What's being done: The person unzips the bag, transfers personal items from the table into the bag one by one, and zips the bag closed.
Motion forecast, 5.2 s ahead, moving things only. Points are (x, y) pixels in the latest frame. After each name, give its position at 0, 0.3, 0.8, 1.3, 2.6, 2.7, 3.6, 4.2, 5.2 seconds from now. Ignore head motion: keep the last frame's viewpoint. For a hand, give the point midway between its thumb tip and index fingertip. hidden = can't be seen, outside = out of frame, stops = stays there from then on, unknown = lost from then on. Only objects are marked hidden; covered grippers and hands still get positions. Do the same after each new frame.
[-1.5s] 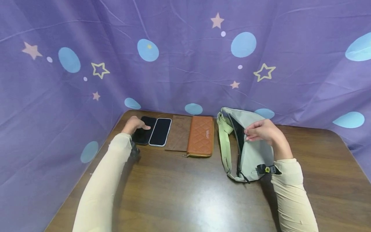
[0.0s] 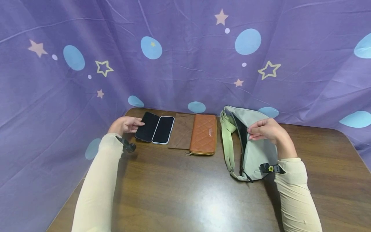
black smartphone: (147, 128) (147, 127) (148, 124) (156, 120) (193, 115) (195, 116) (210, 121) (217, 130) (232, 135)
left hand: (140, 122) (140, 122) (141, 118) (149, 115) (182, 110) (185, 111) (200, 115) (210, 123) (223, 128)

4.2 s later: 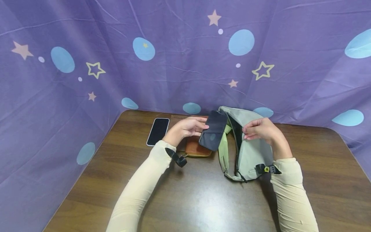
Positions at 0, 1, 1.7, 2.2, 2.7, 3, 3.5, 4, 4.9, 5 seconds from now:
black smartphone: (213, 131) (227, 136) (230, 139) (228, 139) (228, 139) (230, 137) (232, 136) (233, 137) stops
left hand: (205, 124) (218, 129) (220, 133) (220, 137) (219, 138) (220, 135) (224, 135) (222, 136) (226, 142) (226, 141)

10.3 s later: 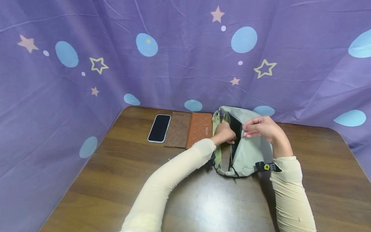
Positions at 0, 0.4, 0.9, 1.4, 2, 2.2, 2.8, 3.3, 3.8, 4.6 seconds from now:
left hand: (229, 138) (228, 134) (198, 110) (165, 113) (159, 119) stops

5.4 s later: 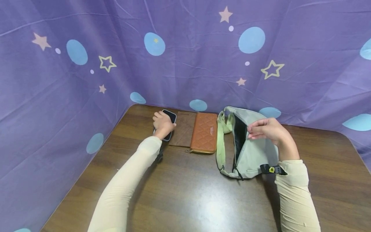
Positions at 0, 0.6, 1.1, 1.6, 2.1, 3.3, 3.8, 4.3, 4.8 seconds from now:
left hand: (163, 118) (163, 118) (159, 122) (157, 124) (157, 122) stops

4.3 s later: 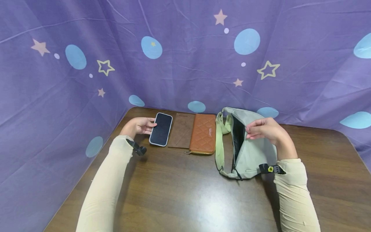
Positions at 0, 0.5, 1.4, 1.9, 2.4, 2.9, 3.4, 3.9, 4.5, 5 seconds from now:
smartphone in light blue case: (161, 130) (162, 128) (168, 125) (172, 124) (175, 124) (179, 124) (183, 125) (186, 125) (191, 127) (194, 128)
left hand: (153, 123) (154, 122) (163, 119) (165, 118) (168, 118) (172, 118) (175, 118) (178, 118) (183, 119) (187, 121)

